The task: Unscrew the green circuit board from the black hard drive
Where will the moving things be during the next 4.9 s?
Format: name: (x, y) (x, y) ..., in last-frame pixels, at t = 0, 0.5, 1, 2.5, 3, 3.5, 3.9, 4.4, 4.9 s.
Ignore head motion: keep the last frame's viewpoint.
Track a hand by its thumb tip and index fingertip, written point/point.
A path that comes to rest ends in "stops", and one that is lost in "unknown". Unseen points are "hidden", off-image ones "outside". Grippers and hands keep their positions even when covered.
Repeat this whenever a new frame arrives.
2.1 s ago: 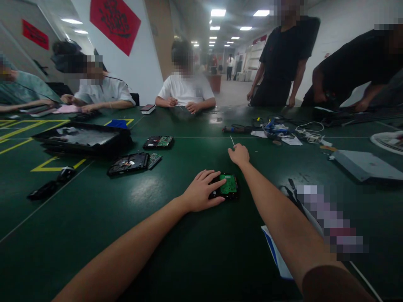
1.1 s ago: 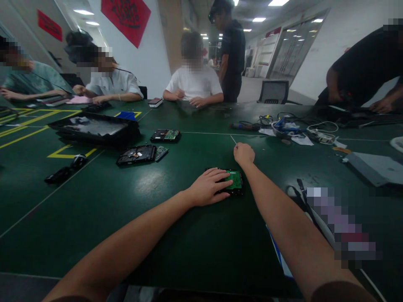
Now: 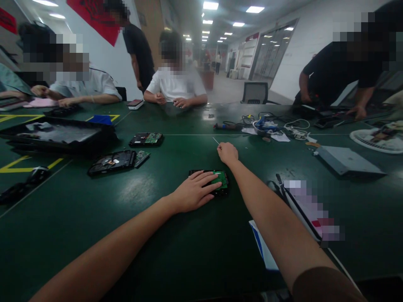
yellow and black screwdriver: (220, 145) (221, 148) (228, 146) (226, 148) (228, 147) (228, 148) (218, 152) (217, 152) (216, 150)
left hand: (213, 198)/(222, 184) (213, 199)/(223, 186) (212, 198)/(223, 186) (216, 190)/(219, 180) (215, 197)/(217, 176) (212, 200)/(219, 182) stops
right hand: (219, 148)/(219, 148) (221, 147)/(220, 145) (229, 146)/(226, 143) (226, 148)/(224, 146) (228, 148)/(227, 145) (228, 147)/(226, 145) (219, 154)/(215, 148) (219, 154)/(214, 148) (219, 154)/(215, 152)

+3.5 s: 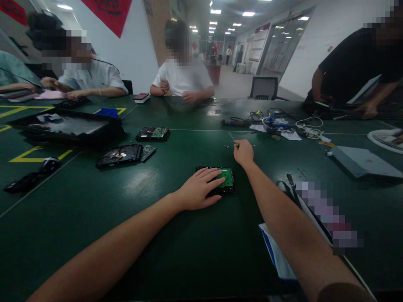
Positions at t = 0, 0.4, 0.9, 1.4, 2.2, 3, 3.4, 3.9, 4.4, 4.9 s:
yellow and black screwdriver: (236, 144) (225, 149) (224, 149) (223, 147) (232, 153) (228, 155) (228, 155) (235, 152) stops
left hand: (220, 198)/(227, 180) (220, 198)/(227, 179) (220, 197)/(227, 179) (220, 197)/(227, 179) (219, 198)/(227, 179) (220, 196)/(228, 179) (220, 196)/(228, 180) (220, 196)/(227, 180) (220, 195)/(222, 174) (207, 194)/(210, 172)
right hand: (236, 144)/(234, 141) (227, 151)/(222, 145) (227, 150)/(222, 144) (226, 150)/(222, 148) (230, 155)/(229, 155) (225, 158)/(226, 158) (227, 157)/(227, 158) (234, 154)/(234, 153) (232, 155)/(232, 156) (231, 155)/(232, 156)

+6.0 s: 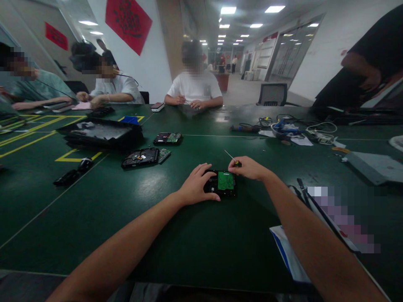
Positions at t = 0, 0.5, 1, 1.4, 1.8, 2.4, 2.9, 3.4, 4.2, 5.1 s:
black hard drive with green circuit board: (220, 184) (212, 172) (212, 172) (207, 170) (204, 171) (230, 190) (231, 189) (232, 189) (233, 190) (235, 191)
yellow and black screwdriver: (235, 160) (232, 166) (247, 157) (254, 156) (251, 156) (234, 161) (231, 166) (231, 167) (231, 168) (233, 157)
left hand: (219, 201)/(218, 174) (194, 166)/(196, 161) (231, 183)/(219, 173) (199, 186)/(205, 174) (197, 183)/(199, 173) (215, 199)/(224, 191) (216, 199)/(224, 190) stops
right hand: (229, 169)/(230, 170) (228, 177)/(228, 177) (235, 161)/(235, 160) (242, 157)/(242, 155) (239, 157)/(239, 157) (228, 173)/(228, 172) (228, 178)/(228, 177) (229, 177)/(228, 177) (228, 177)/(227, 177) (237, 166)/(230, 158)

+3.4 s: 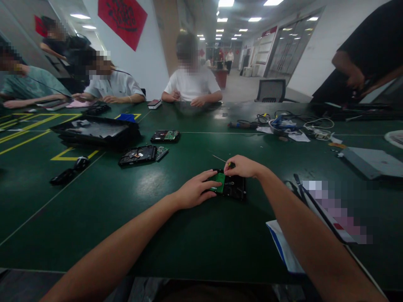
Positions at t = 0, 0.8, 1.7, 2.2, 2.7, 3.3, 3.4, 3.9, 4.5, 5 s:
yellow and black screwdriver: (229, 164) (228, 164) (230, 154) (234, 140) (233, 146) (233, 149) (233, 148) (231, 150) (228, 149) (226, 150)
left hand: (214, 195)/(222, 185) (215, 195)/(222, 185) (215, 195)/(222, 183) (216, 197)/(221, 173) (216, 196)/(219, 174) (216, 189)/(219, 173) (216, 189)/(220, 175) stops
right hand: (226, 174)/(226, 174) (226, 174)/(225, 173) (235, 162)/(228, 155) (230, 143)/(228, 142) (232, 147)/(230, 143) (230, 147)/(229, 147) (230, 148)/(229, 147) (229, 149)/(228, 149) (225, 149)/(226, 144) (224, 152)/(223, 147)

